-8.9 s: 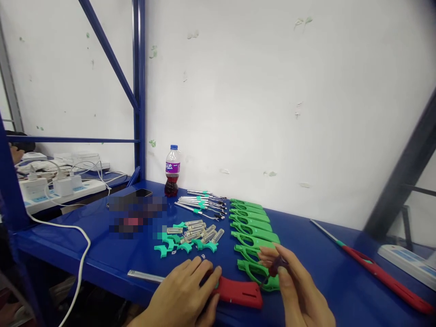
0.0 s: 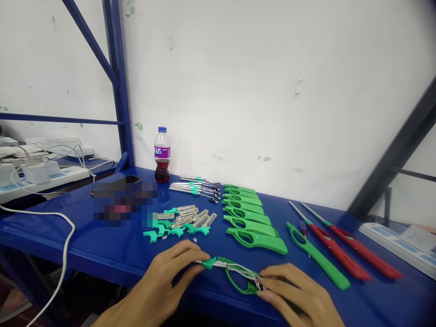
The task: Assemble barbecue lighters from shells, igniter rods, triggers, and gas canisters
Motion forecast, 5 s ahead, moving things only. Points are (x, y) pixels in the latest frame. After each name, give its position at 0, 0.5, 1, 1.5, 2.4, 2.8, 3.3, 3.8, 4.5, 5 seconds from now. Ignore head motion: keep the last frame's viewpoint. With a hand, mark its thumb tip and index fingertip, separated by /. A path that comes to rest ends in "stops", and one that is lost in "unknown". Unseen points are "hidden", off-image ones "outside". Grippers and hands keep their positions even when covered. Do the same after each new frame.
metal igniter rod with teal collar: (213, 263) (211, 260) (209, 261) (211, 261) (209, 263) (210, 264) (205, 263) (206, 261) (203, 262) (202, 261)
teal trigger: hidden hidden hidden hidden hidden hidden hidden (164, 230) (242, 282) (244, 282)
left hand: (200, 264)/(214, 259) (199, 262)/(211, 260) (195, 260)/(216, 254) (195, 266)/(219, 256) (206, 265)/(217, 266) (205, 264)/(217, 268) (177, 224)/(183, 223) (173, 225)/(180, 221) (218, 273)/(235, 280) (219, 274)/(237, 279)
right hand: (263, 291)/(257, 289) (272, 287)/(265, 287) (277, 290)/(265, 276) (271, 289)/(263, 283) (267, 290)/(259, 286) (266, 291)/(260, 288) (266, 291)/(259, 287) (266, 291)/(261, 287) (263, 289)/(259, 288) (262, 289)/(258, 289)

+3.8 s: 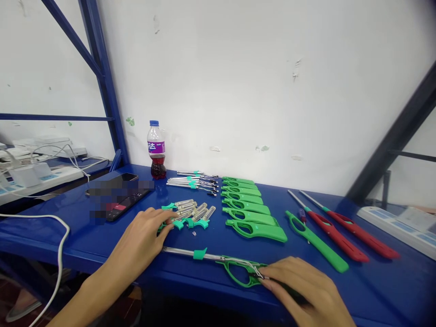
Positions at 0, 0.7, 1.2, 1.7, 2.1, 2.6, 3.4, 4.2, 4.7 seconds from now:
teal trigger: (162, 226) (243, 272) (245, 272) (245, 270) (247, 270) (247, 267) stops
left hand: (171, 221)/(178, 217) (218, 265)/(236, 271) (219, 266)/(238, 270) (216, 268)/(237, 267) (223, 264)/(241, 265) (217, 257)/(245, 261) (222, 251)/(247, 258) (233, 267)/(242, 272) (231, 269)/(243, 267)
right hand: (266, 280)/(261, 277) (263, 278)/(259, 277) (262, 278)/(258, 278) (261, 274)/(257, 277) (262, 276)/(261, 279) (261, 273)/(260, 276) (261, 270)/(257, 273) stops

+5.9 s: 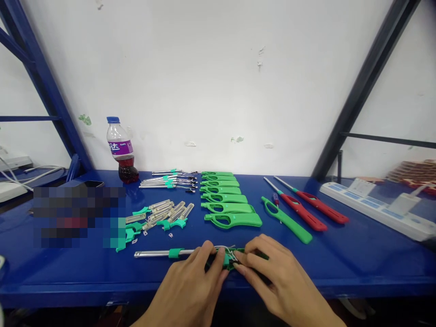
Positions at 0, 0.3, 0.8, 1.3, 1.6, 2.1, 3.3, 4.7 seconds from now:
left hand: (216, 267)/(225, 249) (216, 269)/(228, 254) (191, 251)/(207, 248) (195, 250)/(211, 249) (196, 250)/(212, 254) (199, 256)/(209, 257) (197, 257)/(210, 257) (191, 257)/(213, 256)
right hand: (241, 263)/(237, 269) (240, 264)/(236, 268) (239, 264)/(234, 265) (239, 266)/(235, 266) (239, 265)/(234, 265) (240, 265)/(235, 265) (231, 260)/(219, 255) (232, 260)/(225, 259)

